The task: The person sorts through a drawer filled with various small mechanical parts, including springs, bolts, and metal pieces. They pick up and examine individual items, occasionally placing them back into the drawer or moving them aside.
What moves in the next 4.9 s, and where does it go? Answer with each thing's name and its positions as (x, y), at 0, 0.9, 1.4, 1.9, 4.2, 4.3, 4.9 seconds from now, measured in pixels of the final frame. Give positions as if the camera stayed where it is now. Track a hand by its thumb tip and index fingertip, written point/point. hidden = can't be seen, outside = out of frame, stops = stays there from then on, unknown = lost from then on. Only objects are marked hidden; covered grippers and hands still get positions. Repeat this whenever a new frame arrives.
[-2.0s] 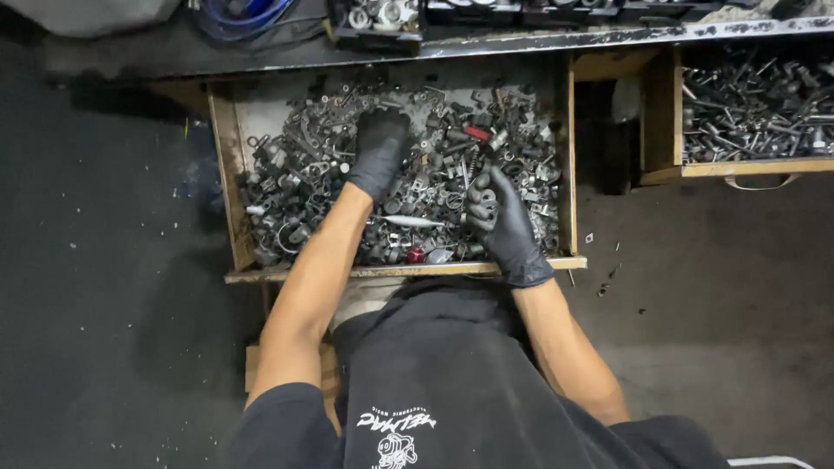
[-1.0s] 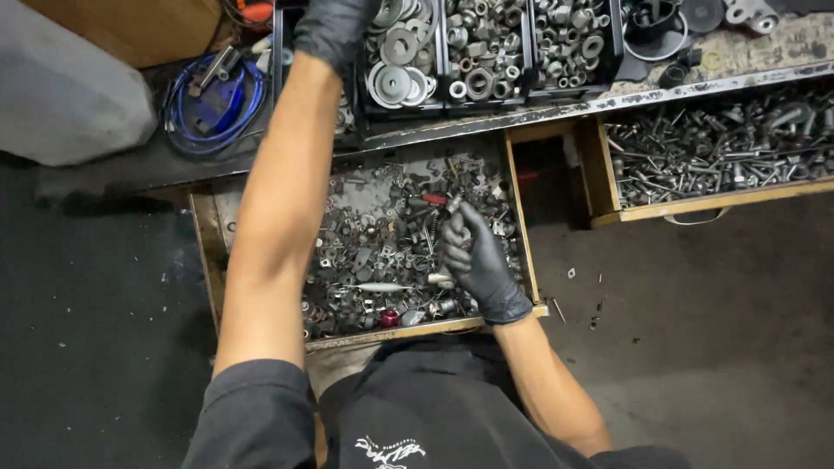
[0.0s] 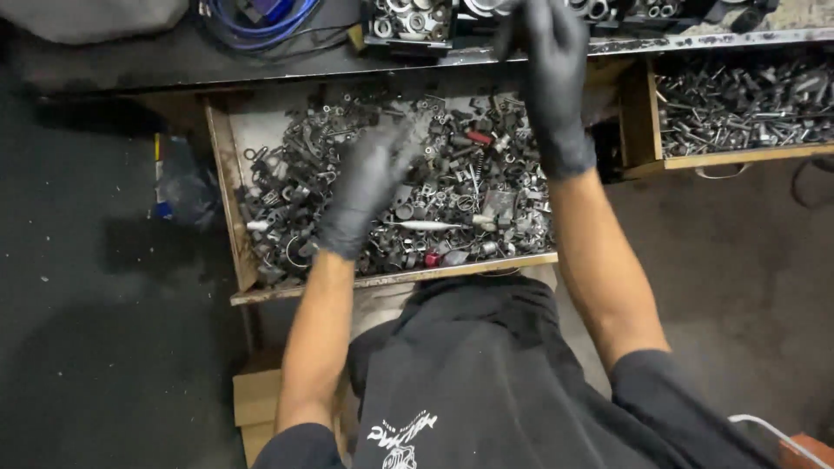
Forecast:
red plastic piece: (480, 137) (518, 143) (541, 146) stops
left hand: (421, 139)/(421, 115) (416, 184)/(406, 160) (408, 162)/(429, 153) (390, 156)/(402, 146) (403, 160)/(397, 173) (417, 163)/(425, 170) (428, 155)/(421, 142)

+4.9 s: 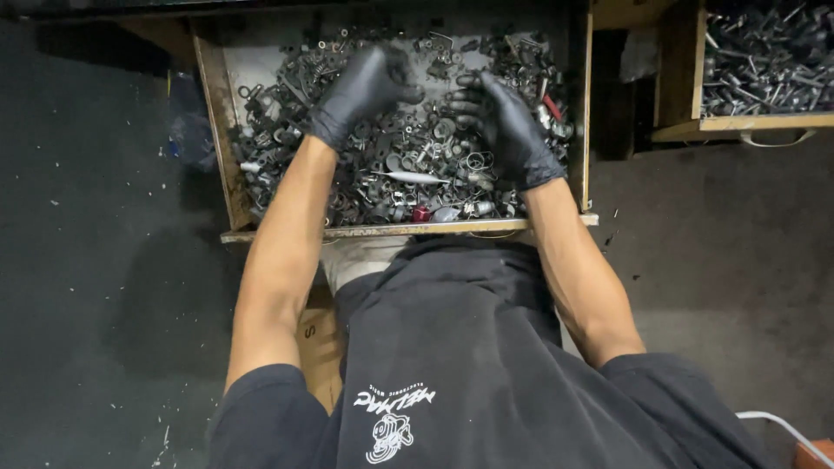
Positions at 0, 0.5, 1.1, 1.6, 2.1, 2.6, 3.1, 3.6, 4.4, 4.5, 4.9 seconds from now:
round metal cup washer: hidden hidden (496, 101) (510, 103) (511, 103) (491, 108) (521, 100) (462, 123) (490, 122) (487, 120) hidden
flat silver washer: (443, 129) (443, 129) (443, 129) (443, 129) (443, 129) (441, 127) (439, 124) (442, 105) (424, 113) (435, 116) (508, 115)
left hand: (421, 102)/(415, 87) (420, 80)/(435, 81) (432, 112)/(434, 115) (420, 109)/(435, 112) (431, 103)/(428, 112) (470, 97)/(476, 82) (443, 123)/(442, 122) (440, 85)/(438, 89) (426, 90)/(425, 92) (435, 95)/(434, 98) (469, 67)/(471, 61)
right hand: (484, 72)/(459, 81) (510, 51)/(496, 67) (509, 69)/(485, 73) (524, 74)/(500, 76) (525, 74)/(499, 74) (501, 75)/(488, 82) (535, 68)/(517, 74) (476, 79)/(448, 94) (496, 84)/(463, 85) (509, 76)/(461, 85) (527, 77)/(506, 88)

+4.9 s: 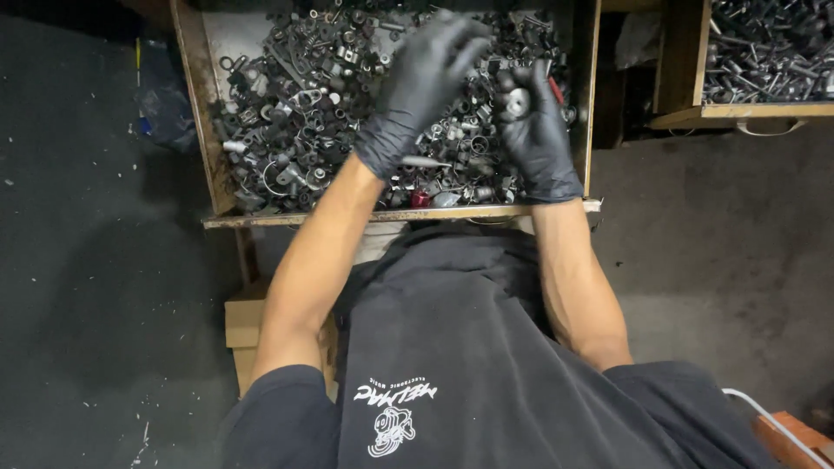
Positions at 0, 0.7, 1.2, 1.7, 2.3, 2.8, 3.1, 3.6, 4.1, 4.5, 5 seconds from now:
flat silver washer: (517, 102) (533, 109) (545, 113) (544, 118) (545, 120) (475, 114) (489, 117) (538, 122) (494, 108) (534, 119) (523, 124)
left hand: (483, 49)/(484, 43) (438, 95)/(455, 88) (450, 95)/(458, 105) (434, 96)/(445, 100) (438, 88)/(443, 85) (464, 104)/(468, 101) (445, 71)/(451, 47) (444, 24)/(445, 8) (506, 58)/(518, 44) (419, 89)/(443, 93) (424, 89)/(433, 101)
right hand: (539, 62)/(517, 73) (562, 69)/(547, 93) (562, 74)/(547, 97) (562, 78)/(547, 98) (561, 79)/(547, 100) (505, 71)/(461, 78) (508, 80)/(489, 87) (555, 84)/(541, 114) (530, 61)/(492, 63) (549, 79)/(539, 91) (538, 86)/(522, 95)

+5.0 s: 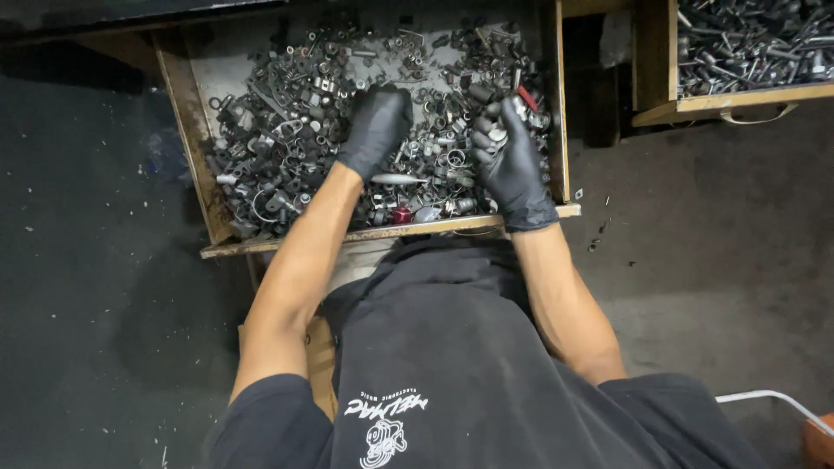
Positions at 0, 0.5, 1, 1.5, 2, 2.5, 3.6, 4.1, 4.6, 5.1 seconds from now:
flat silver washer: (496, 135) (450, 125) (488, 121) (489, 129) (480, 134) (464, 151) (462, 135) hidden hidden hidden
left hand: (401, 110)/(411, 120) (445, 95)/(446, 90) (395, 116)/(395, 128) (401, 128)/(397, 124) (405, 117)/(400, 118) (414, 119)/(411, 122) (446, 107)/(429, 81) (427, 102)/(412, 69) (361, 86)/(364, 62) (364, 113)/(365, 91)
right hand: (505, 98)/(491, 108) (467, 83)/(433, 88) (503, 82)/(488, 99) (508, 91)/(479, 97) (500, 94)/(475, 103) (480, 114)/(455, 122) (474, 80)/(454, 88) (432, 65)/(419, 85) outside/(369, 37) outside

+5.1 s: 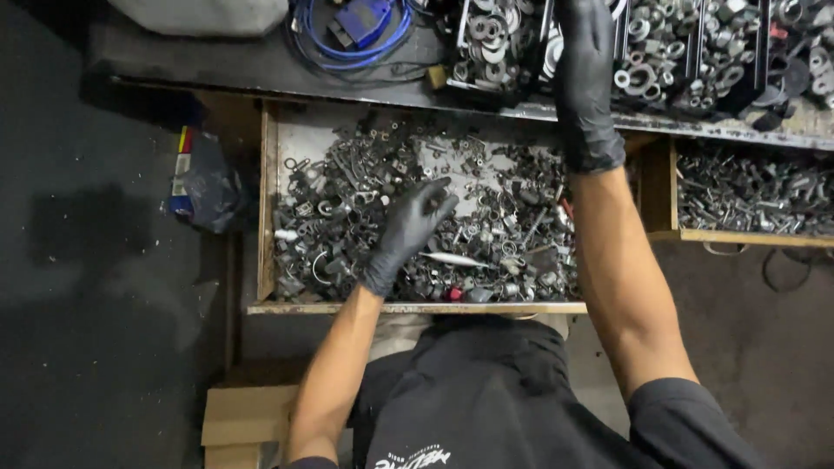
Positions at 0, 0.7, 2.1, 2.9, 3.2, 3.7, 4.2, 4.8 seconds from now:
left hand: (456, 200)/(449, 181) (457, 233)/(443, 213) (478, 191)/(479, 174) (504, 184)/(513, 176) (535, 207)/(539, 177) (474, 208)/(464, 181) (527, 194)/(529, 157) (478, 194)/(487, 178)
right hand: outside (529, 168)/(519, 164) (543, 195)/(535, 184) (545, 171)/(540, 172) (528, 192)/(537, 192) (507, 196)/(507, 190) (547, 215)/(544, 193) (544, 179)/(542, 179)

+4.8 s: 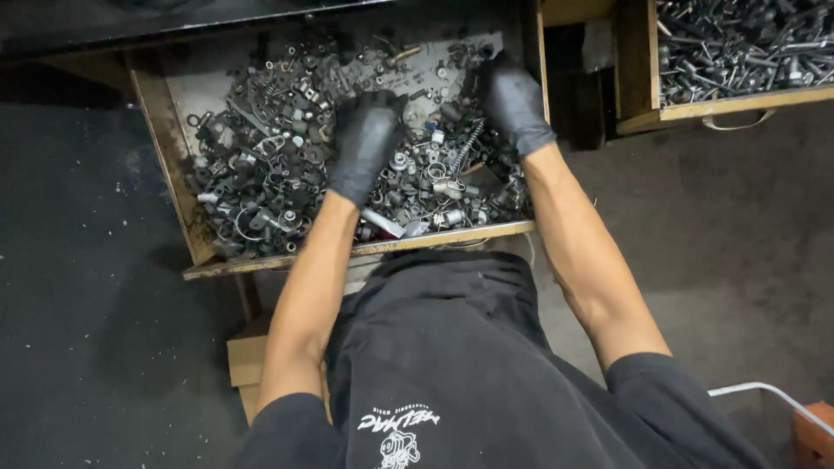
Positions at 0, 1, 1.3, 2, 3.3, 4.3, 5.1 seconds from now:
left hand: (401, 119)/(408, 98) (435, 82)/(432, 74) (405, 122)/(410, 121) (423, 135)/(422, 126) (419, 94)/(426, 82) (475, 124)/(481, 108) (540, 226)/(560, 194)
right hand: (498, 83)/(497, 83) (484, 62)/(470, 68) (445, 98)/(440, 95) (435, 112)/(442, 117) (422, 96)/(422, 97) (508, 90)/(465, 87) (568, 175)/(539, 157)

